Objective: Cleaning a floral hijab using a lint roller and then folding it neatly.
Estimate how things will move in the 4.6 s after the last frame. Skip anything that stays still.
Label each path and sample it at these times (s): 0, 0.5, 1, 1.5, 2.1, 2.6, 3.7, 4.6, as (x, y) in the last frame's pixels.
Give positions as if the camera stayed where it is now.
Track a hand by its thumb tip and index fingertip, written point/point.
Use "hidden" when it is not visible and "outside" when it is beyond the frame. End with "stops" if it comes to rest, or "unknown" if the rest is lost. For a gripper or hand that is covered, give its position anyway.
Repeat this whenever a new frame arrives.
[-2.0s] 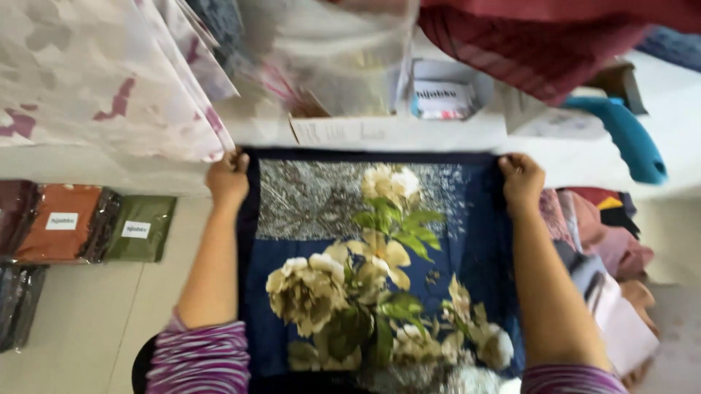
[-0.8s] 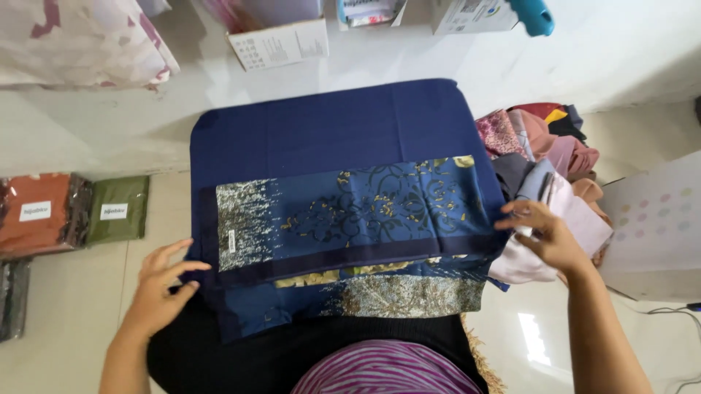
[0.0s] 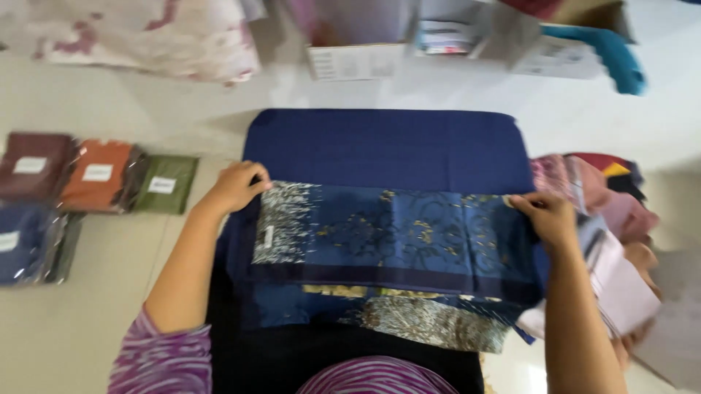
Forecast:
navy floral hijab: (383, 263) (382, 262) (388, 278) (400, 347) (386, 204) stops
teal-handled lint roller: (599, 46) (599, 46) (599, 46) (599, 46) (599, 46) (599, 46) (599, 46) (483, 124)
left hand: (266, 188)/(262, 184) (262, 196)/(258, 189) (222, 201)/(213, 193) (72, 296)/(96, 290) (258, 106)/(249, 110) (275, 123)/(264, 123) (310, 151)/(296, 124) (256, 159)/(252, 143)
right hand: (506, 201)/(512, 202) (510, 213)/(512, 203) (597, 220)/(604, 214) outside (543, 106)/(542, 103) (501, 119)/(517, 104) (525, 138)/(524, 119) (528, 113)/(530, 87)

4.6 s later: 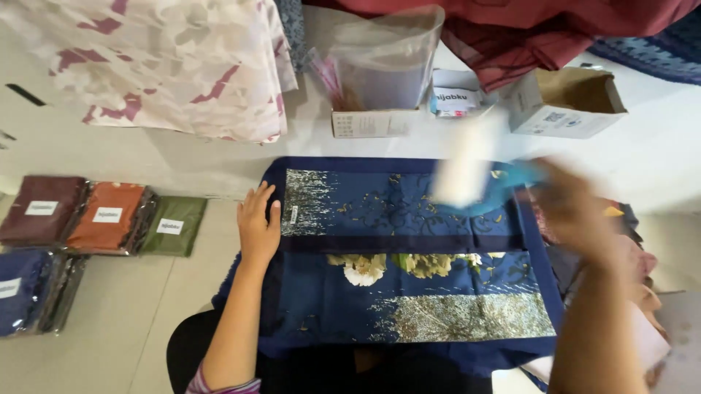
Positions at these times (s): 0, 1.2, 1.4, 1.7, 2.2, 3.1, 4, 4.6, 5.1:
teal-handled lint roller: (498, 181) (539, 207) (456, 204) (350, 222) (530, 213) (372, 189) (446, 205) (529, 219) (436, 226)
left hand: (276, 205)/(273, 190) (301, 204)/(290, 183) (300, 201)/(290, 181) (297, 199)/(289, 179) (305, 201)/(294, 181) (304, 195)/(294, 177) (329, 199)/(323, 175) (340, 206)/(329, 181) (340, 206)/(329, 183)
right hand: (542, 175)/(543, 151) (554, 188)/(568, 213) (476, 192)/(494, 199) (355, 203)/(369, 211) (544, 206)/(560, 215) (382, 170)/(395, 181) (469, 197)/(481, 200) (542, 208)/(557, 218) (453, 216)/(469, 221)

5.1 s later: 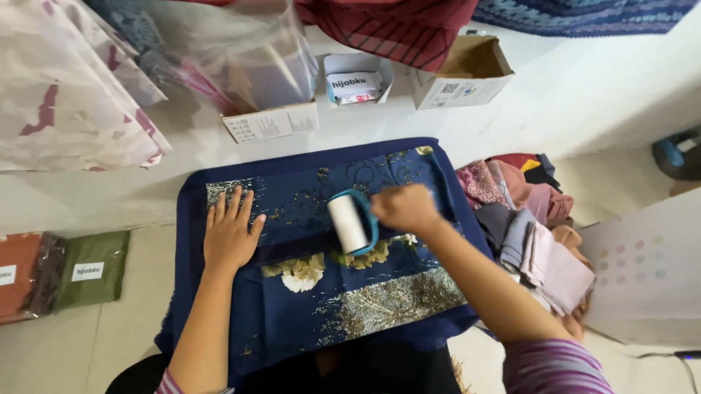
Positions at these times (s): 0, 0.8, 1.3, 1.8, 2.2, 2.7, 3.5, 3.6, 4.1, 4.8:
navy floral hijab: (331, 254) (331, 254) (331, 254) (331, 254) (331, 254) (334, 261) (338, 258) (340, 255) (337, 267) (337, 258)
teal-handled lint roller: (369, 217) (491, 203) (507, 72) (500, 73) (500, 84) stops
left hand: (264, 217)/(250, 195) (263, 216)/(249, 193) (262, 215)/(249, 193) (249, 214)/(228, 184) (230, 311)/(229, 308) (210, 391)/(206, 381) (202, 362)/(201, 353) (198, 353)/(199, 344) (185, 385)/(185, 382) (163, 266)/(159, 263)
right hand: (380, 204)/(397, 206) (501, 190)/(517, 207) (540, 54)/(516, 100) (544, 71)/(512, 96) (487, 277)/(481, 265) (483, 311)/(474, 299) (486, 258)/(486, 259) (493, 257)/(493, 258) (511, 295)/(512, 295) (493, 198)/(495, 205)

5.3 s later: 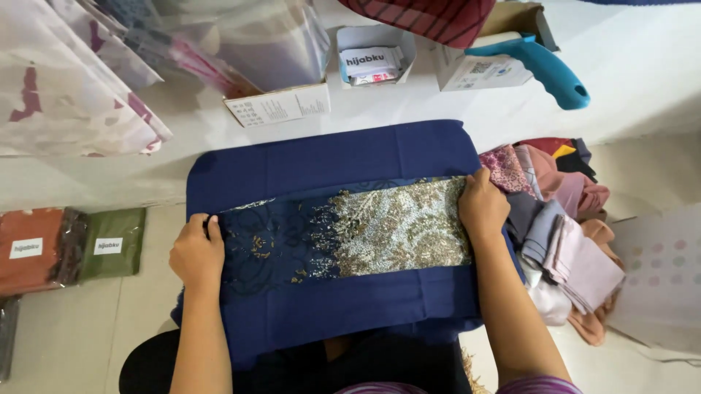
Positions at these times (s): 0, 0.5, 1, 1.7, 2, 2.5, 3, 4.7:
teal-handled lint roller: (531, 59) (531, 59) (531, 59) (531, 59) (531, 59) (531, 59) (531, 59) (487, 70)
left hand: (212, 218)/(207, 221) (208, 227)/(200, 224) (208, 203)/(202, 193) (284, 238)/(269, 207) (287, 240)/(267, 208) (326, 225)/(309, 196) (269, 220)/(251, 196) (135, 270)/(127, 246)
right hand: (471, 177)/(481, 182) (455, 187)/(462, 180) (455, 165)/(463, 167) (375, 224)/(375, 191) (438, 203)/(446, 177) (370, 218)/(378, 186) (431, 193)/(441, 168) (517, 96)/(503, 84)

